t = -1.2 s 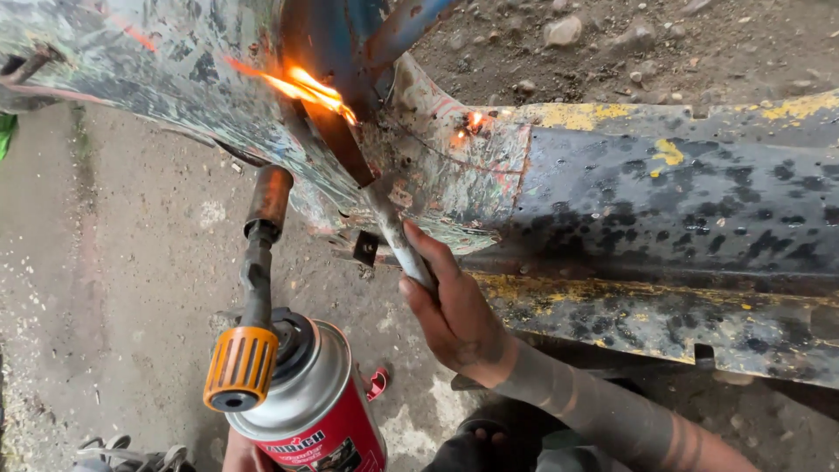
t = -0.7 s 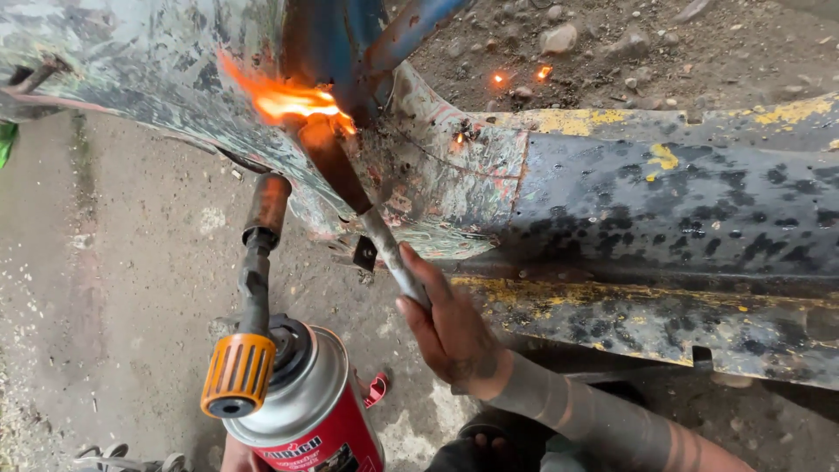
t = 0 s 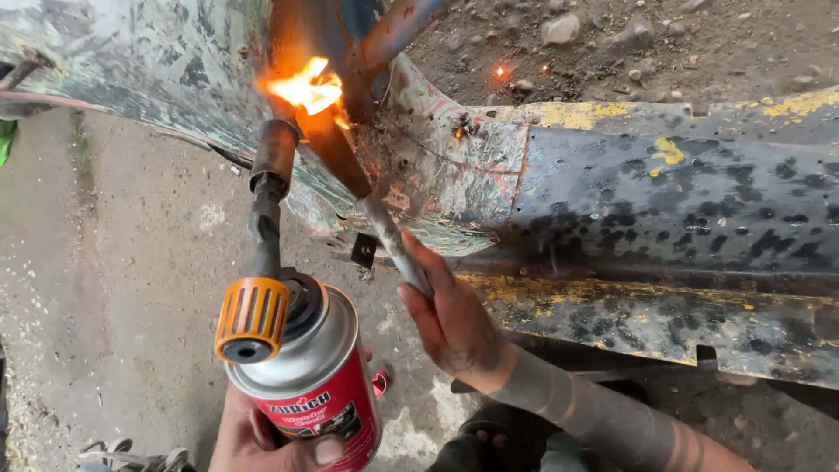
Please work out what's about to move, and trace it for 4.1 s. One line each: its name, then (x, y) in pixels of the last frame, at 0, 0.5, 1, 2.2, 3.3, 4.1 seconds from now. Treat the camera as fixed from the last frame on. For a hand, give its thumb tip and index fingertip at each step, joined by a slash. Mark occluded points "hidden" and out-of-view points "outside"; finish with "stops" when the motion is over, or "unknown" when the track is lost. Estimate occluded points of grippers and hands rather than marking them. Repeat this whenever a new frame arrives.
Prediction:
blowtorch with red gas canister: (291, 334) (286, 338) (288, 337) (291, 354) (284, 361) (290, 364)
metal scraper with gray handle: (372, 206) (371, 202) (374, 191) (378, 213) (374, 215) (386, 227)
left hand: (340, 447)/(291, 321) (338, 449)/(291, 327) (342, 449)/(293, 324) (339, 459)/(298, 347) (332, 461)/(281, 351) (333, 462)/(285, 369)
right hand: (406, 287)/(405, 231) (406, 291)/(406, 234) (408, 285)/(409, 227) (416, 294)/(411, 243) (421, 296)/(408, 245) (429, 305)/(417, 253)

